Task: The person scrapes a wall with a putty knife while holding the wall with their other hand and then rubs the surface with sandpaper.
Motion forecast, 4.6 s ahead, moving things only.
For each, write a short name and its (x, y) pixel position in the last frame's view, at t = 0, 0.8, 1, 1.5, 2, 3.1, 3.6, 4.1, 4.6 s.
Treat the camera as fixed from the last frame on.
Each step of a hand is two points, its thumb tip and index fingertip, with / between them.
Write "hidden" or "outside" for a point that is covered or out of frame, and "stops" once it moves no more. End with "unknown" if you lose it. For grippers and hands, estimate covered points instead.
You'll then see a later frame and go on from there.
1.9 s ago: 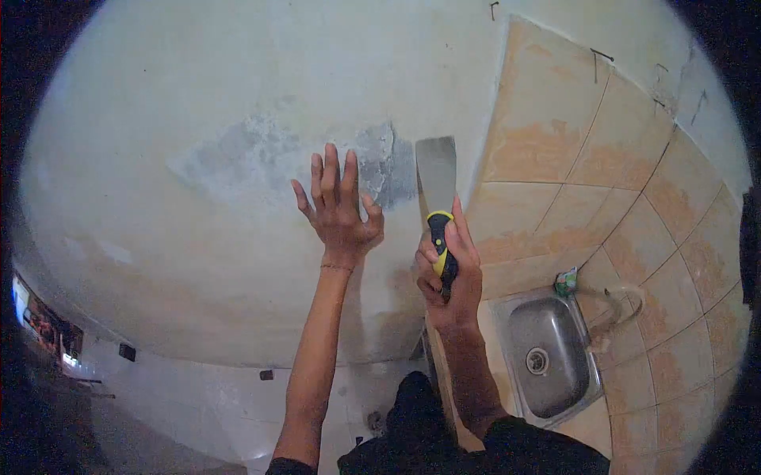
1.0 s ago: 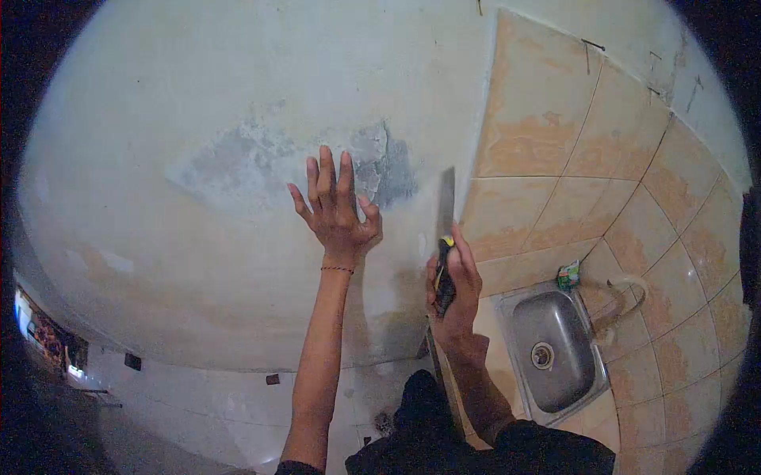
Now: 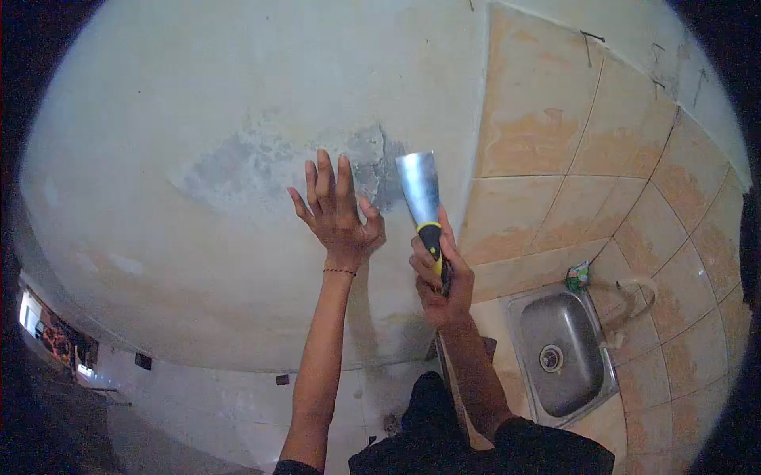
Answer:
putty knife with black and yellow handle: (428, 226) (435, 215) (440, 234) (429, 248) (427, 248) (423, 247) (442, 255) (446, 256) (439, 253)
right hand: (447, 236)/(436, 206) (457, 226)/(437, 207) (459, 241)/(443, 215) (451, 256)/(432, 247) (446, 254)/(442, 269) (444, 251)/(438, 264) (464, 262)/(445, 239) (465, 265)/(451, 239) (459, 263)/(446, 239)

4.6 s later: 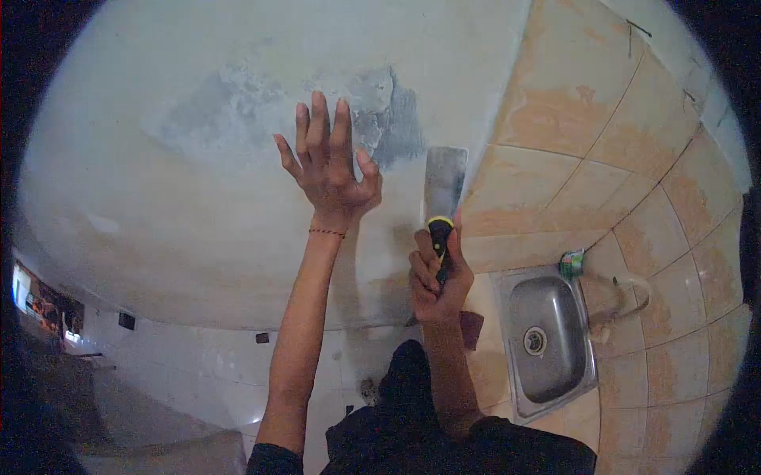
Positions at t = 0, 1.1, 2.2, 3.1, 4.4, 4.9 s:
putty knife with black and yellow handle: (440, 221) (434, 206) (460, 189) (453, 187) (447, 182) (446, 179)
right hand: (461, 234)/(449, 206) (459, 215)/(434, 191) (482, 190)/(468, 162) (476, 193)/(462, 162) (465, 188)/(460, 163) (466, 190)/(459, 159)

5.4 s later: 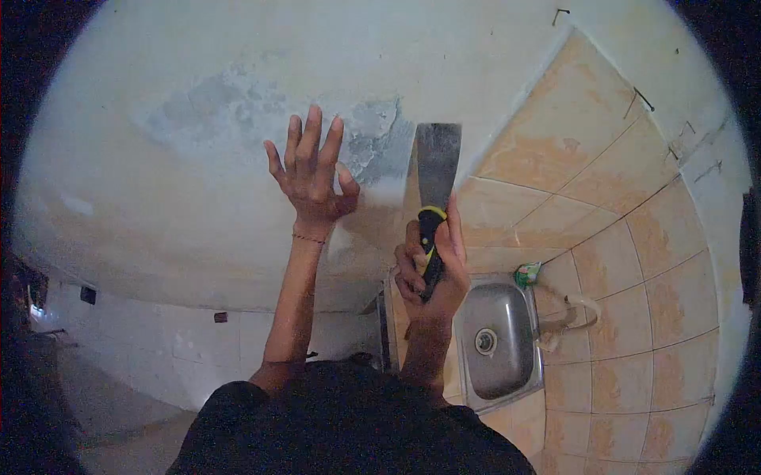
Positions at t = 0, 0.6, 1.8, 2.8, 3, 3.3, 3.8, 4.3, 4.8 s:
right hand: (447, 225)/(446, 190) (451, 225)/(444, 190) (463, 226)/(444, 192) (459, 233)/(444, 199) (458, 229)/(443, 192) (456, 228)/(442, 192) (449, 235)/(438, 199) (449, 228)/(436, 192) (455, 232)/(440, 195)

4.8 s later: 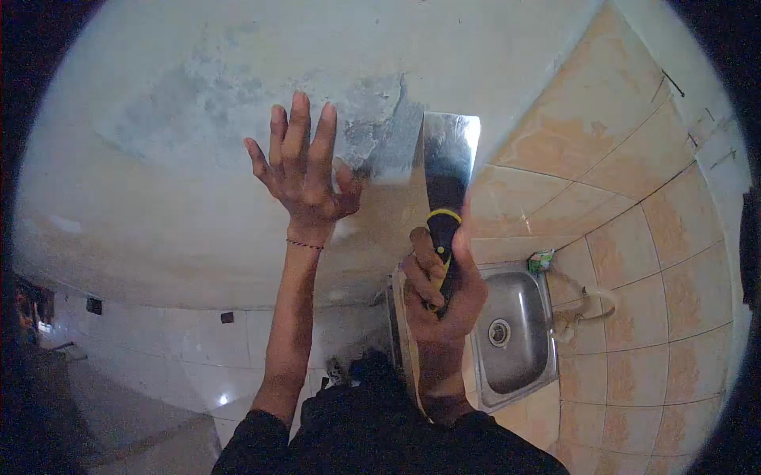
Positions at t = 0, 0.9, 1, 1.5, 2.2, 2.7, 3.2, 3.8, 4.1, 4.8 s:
putty knife with black and yellow handle: (444, 214) (444, 211) (444, 218) (444, 218) (442, 208) (436, 218) (434, 190) (464, 239) (441, 228) (436, 224)
right hand: (477, 234)/(455, 188) (470, 227)/(457, 185) (467, 228)/(460, 186) (468, 228)/(460, 186) (467, 225)/(457, 184) (460, 232)/(448, 201) (457, 206)/(429, 205) (451, 259)/(460, 220) (462, 242)/(455, 196) (461, 235)/(447, 196)

